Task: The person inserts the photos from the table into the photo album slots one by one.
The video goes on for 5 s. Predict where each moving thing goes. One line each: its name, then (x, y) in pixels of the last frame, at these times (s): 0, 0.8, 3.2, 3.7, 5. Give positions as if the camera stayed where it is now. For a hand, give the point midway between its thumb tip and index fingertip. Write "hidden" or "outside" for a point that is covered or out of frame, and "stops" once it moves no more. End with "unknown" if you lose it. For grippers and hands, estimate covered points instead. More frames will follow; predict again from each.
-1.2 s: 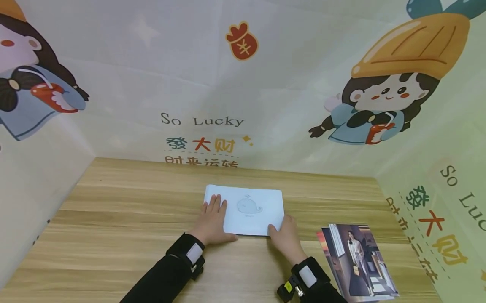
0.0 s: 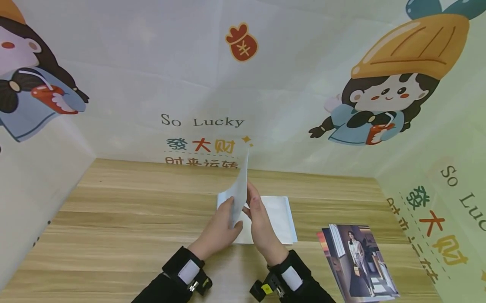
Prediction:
light blue photo album: (254, 215) (241, 216) (210, 221) (210, 221) (208, 217)
photo of person in white outfit: (362, 260) (362, 260) (362, 259) (361, 257) (245, 201)
left hand: (232, 205) (193, 178) (195, 215) (195, 215) (203, 188)
right hand: (243, 182) (210, 207) (356, 253) (358, 250) (247, 188)

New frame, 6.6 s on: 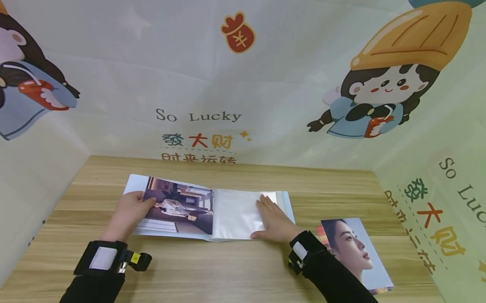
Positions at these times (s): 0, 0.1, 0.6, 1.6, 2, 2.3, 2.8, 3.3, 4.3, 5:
photo of person in white outfit: (176, 206) (179, 207) (199, 210) (227, 214) (236, 215) (244, 216) (243, 216) (239, 220) (223, 198) (170, 201)
left hand: (155, 200) (157, 200) (175, 204) (197, 207) (203, 210) (209, 213) (209, 214) (207, 215) (205, 213) (179, 206)

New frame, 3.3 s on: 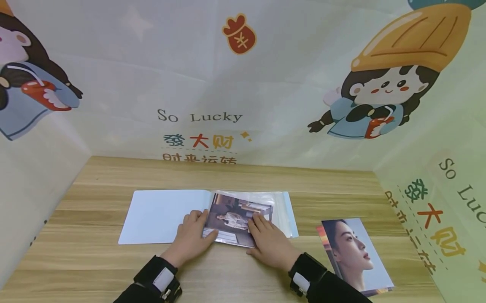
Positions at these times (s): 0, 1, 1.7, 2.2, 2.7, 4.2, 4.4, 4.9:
light blue photo album: (209, 217) (208, 215) (208, 214) (213, 213) (226, 209) stops
photo of person in white outfit: (239, 220) (224, 198) (171, 201) (169, 205) (188, 208) (188, 212) stops
left hand: (208, 215) (206, 213) (180, 206) (161, 207) (151, 208) (192, 212) unknown
right hand: (243, 230) (222, 205) (226, 217) (236, 221) (249, 215) (327, 226) (328, 228) (332, 218)

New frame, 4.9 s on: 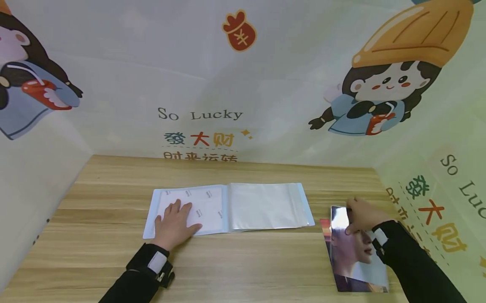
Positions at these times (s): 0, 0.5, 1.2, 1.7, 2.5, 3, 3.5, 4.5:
close-up face profile photo: (358, 245) (341, 213) (271, 192) (256, 199) (256, 200) (250, 203) (252, 200) (239, 203)
right hand: (333, 215) (331, 188) (278, 178) (264, 179) (266, 177) (260, 183) (261, 181) (252, 184)

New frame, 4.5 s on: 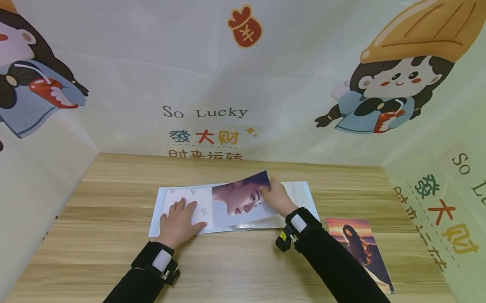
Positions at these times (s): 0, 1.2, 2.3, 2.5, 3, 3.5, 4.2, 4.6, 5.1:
close-up face profile photo: (244, 201) (222, 207) (196, 212) stops
photo of woman at sunset: (359, 254) (359, 254) (359, 254) (359, 254) (359, 254) (360, 256) (350, 237) (335, 211) (280, 216)
left hand: (197, 209) (198, 209) (199, 209) (199, 209) (199, 209) (199, 209) (198, 208) (211, 196) (248, 192)
right hand: (256, 183) (246, 189) (219, 200) (222, 194) (291, 195) (348, 223) (344, 199) (319, 169) (247, 173)

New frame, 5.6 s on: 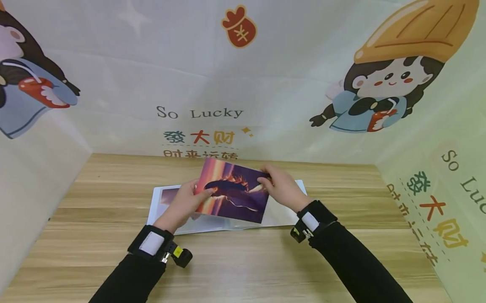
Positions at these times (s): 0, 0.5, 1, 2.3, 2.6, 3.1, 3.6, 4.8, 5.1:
close-up face profile photo: (186, 210) (186, 210) (186, 210) (186, 210) (186, 210) (186, 210) (186, 210) (198, 197) (200, 195)
photo of woman at sunset: (232, 191) (194, 195) (195, 201) (231, 201) (242, 202) (255, 203) (264, 204) stops
left hand: (211, 186) (173, 190) (173, 196) (203, 193) (214, 196) (222, 201) (230, 203) unknown
right hand: (252, 175) (258, 201) (262, 203) stops

